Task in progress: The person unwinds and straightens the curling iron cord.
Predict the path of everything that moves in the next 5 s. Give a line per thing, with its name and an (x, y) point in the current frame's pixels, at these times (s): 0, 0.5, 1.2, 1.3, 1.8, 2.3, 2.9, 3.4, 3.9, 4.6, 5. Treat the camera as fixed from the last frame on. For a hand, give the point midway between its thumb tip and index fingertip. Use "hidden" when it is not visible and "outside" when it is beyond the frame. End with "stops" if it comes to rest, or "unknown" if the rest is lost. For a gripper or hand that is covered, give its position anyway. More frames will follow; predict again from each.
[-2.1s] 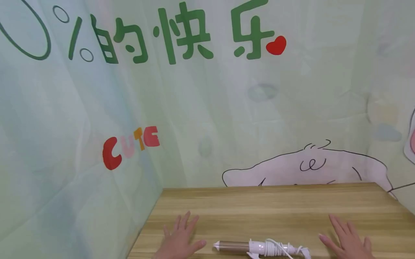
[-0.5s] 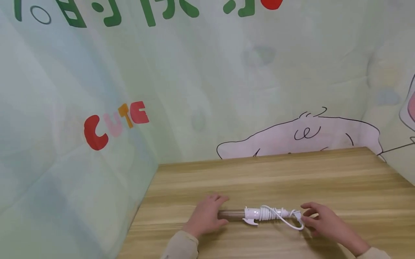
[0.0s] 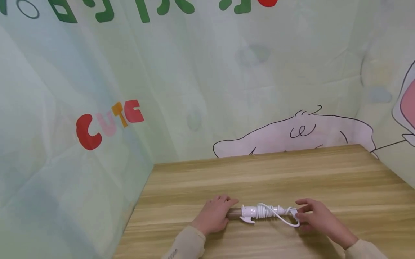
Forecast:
white curling iron with cord: (250, 212) (251, 211) (249, 209) (249, 208) (248, 201) (249, 199) (246, 199) (250, 204) (252, 201) (249, 205) (249, 205)
left hand: (225, 208) (228, 209) (227, 208) (226, 206) (227, 201) (230, 199) (228, 198) (231, 202) (232, 201) (229, 205) (230, 205)
right hand: (286, 208) (285, 210) (284, 208) (284, 207) (280, 212) (276, 209) (281, 201) (261, 200) (255, 207) (273, 200) (275, 201)

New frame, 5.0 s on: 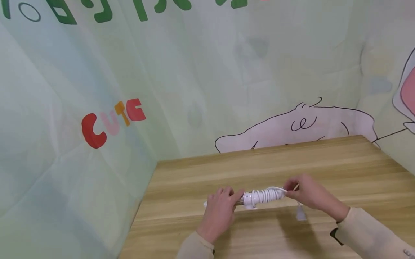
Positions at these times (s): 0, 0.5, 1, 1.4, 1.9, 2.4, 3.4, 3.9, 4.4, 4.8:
white curling iron with cord: (250, 198) (254, 209) (250, 196) (247, 193) (249, 195) (252, 203) (252, 206) (250, 199) (251, 198) (251, 193)
right hand: (275, 193) (276, 182) (278, 201) (271, 206) (255, 197) (260, 200) (269, 190) (269, 213) (259, 207) (250, 203)

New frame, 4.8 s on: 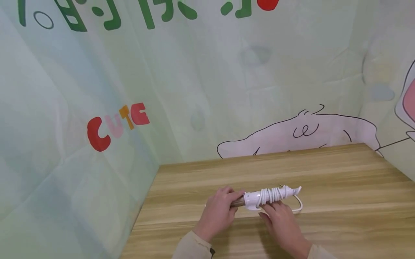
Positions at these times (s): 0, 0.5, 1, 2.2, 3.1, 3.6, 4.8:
white curling iron with cord: (253, 199) (255, 196) (251, 194) (257, 234) (249, 206) (248, 199) (249, 196)
left hand: (233, 198) (236, 196) (232, 196) (234, 223) (229, 204) (227, 201) (229, 199)
right hand: (252, 209) (257, 207) (261, 207) (269, 190) unknown

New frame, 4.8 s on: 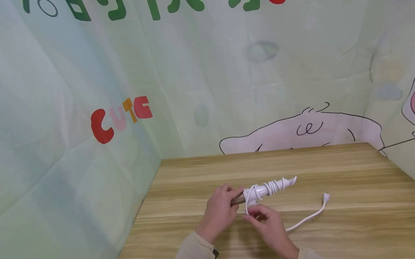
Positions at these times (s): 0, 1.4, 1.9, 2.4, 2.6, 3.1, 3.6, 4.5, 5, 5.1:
white curling iron with cord: (252, 193) (260, 238) (253, 210) (250, 197) (253, 195) (255, 198) (252, 196) (253, 215) (261, 253) (260, 254)
left hand: (232, 195) (239, 227) (231, 209) (230, 199) (233, 198) (236, 200) (233, 198) (231, 212) (238, 240) (240, 243)
right hand: (237, 213) (267, 185) unknown

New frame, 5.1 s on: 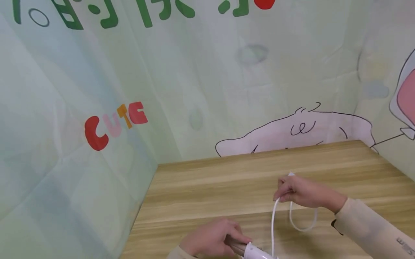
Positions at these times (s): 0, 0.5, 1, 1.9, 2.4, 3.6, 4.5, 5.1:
white curling iron with cord: (257, 254) (253, 225) (249, 202) (242, 194) (245, 216) (250, 214) (250, 202) (243, 203)
left hand: (237, 244) (231, 221) (229, 204) (222, 198) (222, 211) (228, 212) (228, 204) (220, 204)
right hand: (267, 201) (271, 212) (258, 207) (254, 215) (263, 210) unknown

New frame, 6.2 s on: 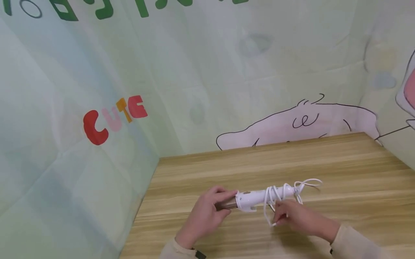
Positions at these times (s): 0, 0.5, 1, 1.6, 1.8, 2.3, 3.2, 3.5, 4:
white curling iron with cord: (248, 199) (248, 197) (248, 193) (239, 190) (240, 192) (247, 214) (249, 217) (248, 204) (250, 195)
left hand: (227, 202) (227, 199) (228, 195) (218, 193) (218, 195) (222, 208) (226, 217) (226, 206) (229, 198)
right hand: (266, 223) (257, 222) (242, 210) (252, 211) (260, 201) (269, 191) (274, 195) (274, 206) (258, 200)

